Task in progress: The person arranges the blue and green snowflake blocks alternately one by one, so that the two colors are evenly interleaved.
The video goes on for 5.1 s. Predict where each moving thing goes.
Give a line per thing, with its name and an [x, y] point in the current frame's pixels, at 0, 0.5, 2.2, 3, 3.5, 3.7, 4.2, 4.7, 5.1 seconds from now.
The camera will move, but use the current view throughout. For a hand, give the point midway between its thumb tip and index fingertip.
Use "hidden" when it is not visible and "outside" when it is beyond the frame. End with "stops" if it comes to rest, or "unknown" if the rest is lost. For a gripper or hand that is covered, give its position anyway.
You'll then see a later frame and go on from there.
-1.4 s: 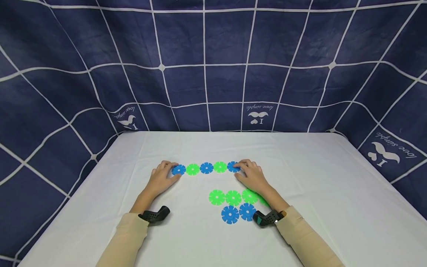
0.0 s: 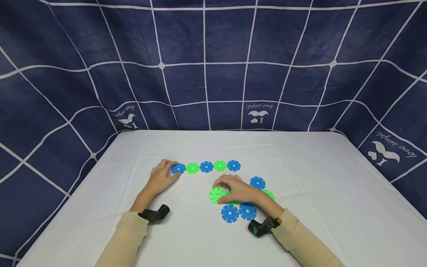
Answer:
green snowflake block: [217, 195] [219, 191] [249, 163] stops
right hand: [212, 198] [215, 189] [249, 162] [247, 165] [246, 166] [245, 167] [247, 164] [253, 177] [255, 184]

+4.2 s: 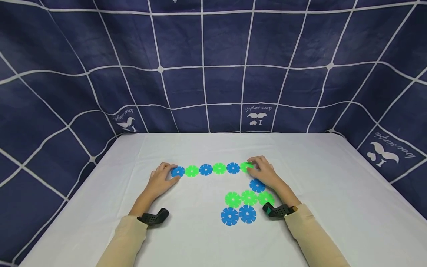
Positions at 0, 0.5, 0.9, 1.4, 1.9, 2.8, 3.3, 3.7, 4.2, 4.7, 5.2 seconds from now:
blue snowflake block: [257, 185] [257, 185] [257, 185] [257, 184] [261, 176] [261, 166] stops
right hand: [246, 166] [252, 179] [254, 186] [255, 185] [255, 173] [259, 163] [259, 165] stops

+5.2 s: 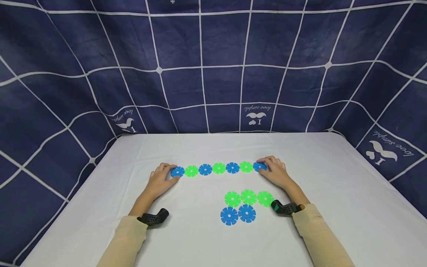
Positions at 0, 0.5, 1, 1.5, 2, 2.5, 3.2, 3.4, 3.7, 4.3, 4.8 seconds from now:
green snowflake block: [232, 199] [232, 199] [232, 199] [232, 199] [232, 199] [232, 199] [231, 197] [232, 197] [233, 197] [246, 181] [269, 166]
right hand: [257, 166] [257, 166] [244, 172] [233, 193] [231, 201] [229, 202] [229, 200] [229, 199] [230, 197] [243, 179] [268, 163]

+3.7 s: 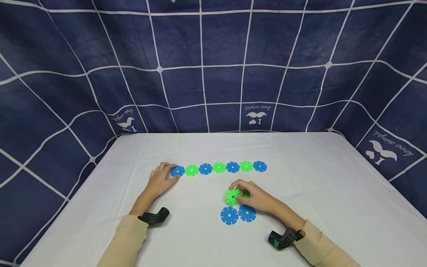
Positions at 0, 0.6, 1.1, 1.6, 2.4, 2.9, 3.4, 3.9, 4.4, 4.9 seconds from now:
green snowflake block: [233, 197] [246, 181] [269, 165] [274, 163] stops
right hand: [230, 196] [244, 178] [268, 162] [274, 163] [276, 165] [275, 168] [273, 168] [274, 167] [275, 166] [245, 179]

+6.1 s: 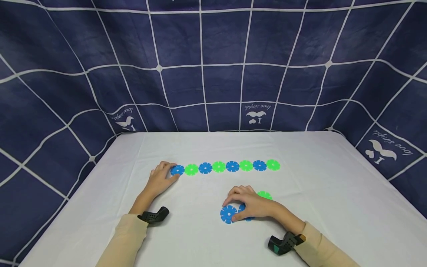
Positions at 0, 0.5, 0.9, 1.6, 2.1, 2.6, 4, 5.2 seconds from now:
blue snowflake block: [229, 214] [230, 213] [231, 211] [254, 176] [282, 160] [289, 162] stops
right hand: [224, 217] [226, 214] [228, 210] [251, 173] [283, 155] [292, 161] [289, 165] [288, 165]

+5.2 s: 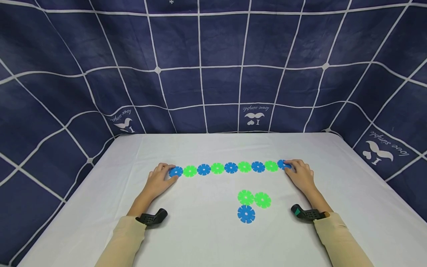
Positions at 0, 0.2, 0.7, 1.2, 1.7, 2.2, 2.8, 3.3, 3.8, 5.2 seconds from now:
green snowflake block: [246, 197] [246, 197] [246, 197] [246, 197] [246, 197] [246, 197] [246, 197] [247, 193] [249, 191] [282, 164]
right hand: [286, 166] [286, 165] [286, 165] [284, 162] [258, 174] [242, 196] [242, 198] [244, 196] [244, 192] [282, 161]

